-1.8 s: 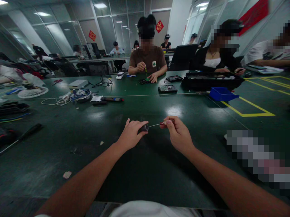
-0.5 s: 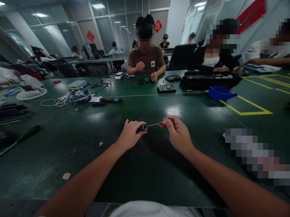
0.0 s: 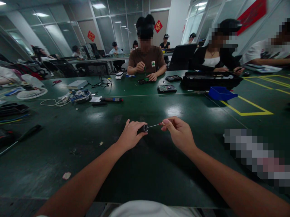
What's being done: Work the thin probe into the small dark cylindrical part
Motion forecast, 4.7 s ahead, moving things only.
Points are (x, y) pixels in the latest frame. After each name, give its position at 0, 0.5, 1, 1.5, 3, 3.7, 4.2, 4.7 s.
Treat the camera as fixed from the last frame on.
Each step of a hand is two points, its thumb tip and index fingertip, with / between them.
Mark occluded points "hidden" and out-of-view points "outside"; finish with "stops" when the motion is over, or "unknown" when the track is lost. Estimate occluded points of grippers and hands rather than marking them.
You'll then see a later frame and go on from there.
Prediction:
right hand: (164, 120)/(162, 123) (167, 119)/(163, 118) (167, 116)/(166, 121) (168, 116)/(165, 119) (166, 117)/(165, 121) (161, 121)/(166, 132) (165, 120)/(160, 122) (164, 122)/(163, 120)

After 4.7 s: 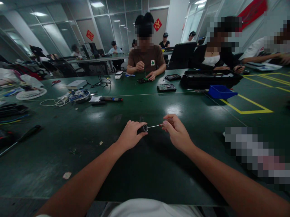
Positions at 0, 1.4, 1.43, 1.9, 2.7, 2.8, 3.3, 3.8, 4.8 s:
right hand: (164, 121)/(163, 119) (166, 116)/(165, 119) (166, 116)/(165, 119) (166, 116)/(164, 119) (162, 122)/(159, 125) (163, 121)/(159, 124) (167, 114)/(165, 120) (167, 116)/(164, 119) (164, 121)/(161, 121)

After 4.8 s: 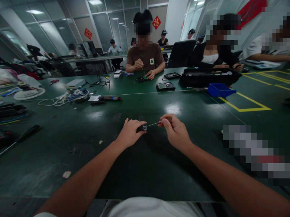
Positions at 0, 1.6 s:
left hand: (144, 131)/(147, 123) (145, 133)/(144, 130)

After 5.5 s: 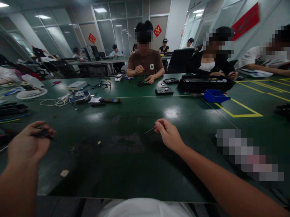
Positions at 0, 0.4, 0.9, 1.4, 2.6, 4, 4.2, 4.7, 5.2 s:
small dark cylindrical part: (41, 133) (122, 120) (140, 127) stops
thin red-handled probe (screwdriver): (155, 127) (155, 129) (161, 127) (158, 124) stops
left hand: (53, 129)/(53, 123) (124, 118)/(125, 112) (143, 129)/(146, 122) stops
right hand: (156, 123)/(154, 125) (155, 124)/(155, 127) (163, 120)/(161, 123) (161, 121)/(159, 121) (161, 122)/(158, 123) (164, 117)/(163, 119) (163, 118)/(161, 120) (163, 118)/(161, 119) (160, 121)/(160, 123)

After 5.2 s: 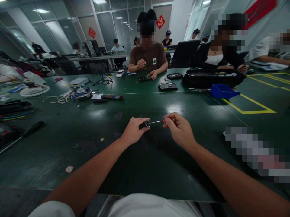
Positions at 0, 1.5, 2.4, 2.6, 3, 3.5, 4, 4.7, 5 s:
right hand: (165, 118)/(164, 120) (168, 116)/(165, 117) (168, 116)/(165, 117) (166, 116)/(164, 120) (165, 120)/(163, 121) (165, 119)/(162, 117) (169, 113)/(167, 116) (170, 114)/(167, 116) (164, 118)/(165, 122)

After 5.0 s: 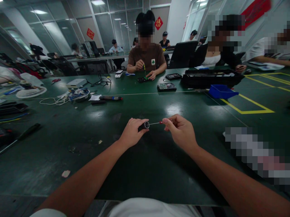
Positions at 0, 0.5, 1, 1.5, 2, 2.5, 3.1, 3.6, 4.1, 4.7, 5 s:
right hand: (163, 119)/(164, 123) (167, 119)/(162, 116) (166, 116)/(165, 118) (169, 114)/(167, 117) (168, 115)/(166, 118) (167, 115)/(165, 118) (164, 116)/(164, 122) (165, 116)/(161, 118) (166, 118)/(165, 117) (164, 117)/(162, 122) (164, 117)/(162, 119)

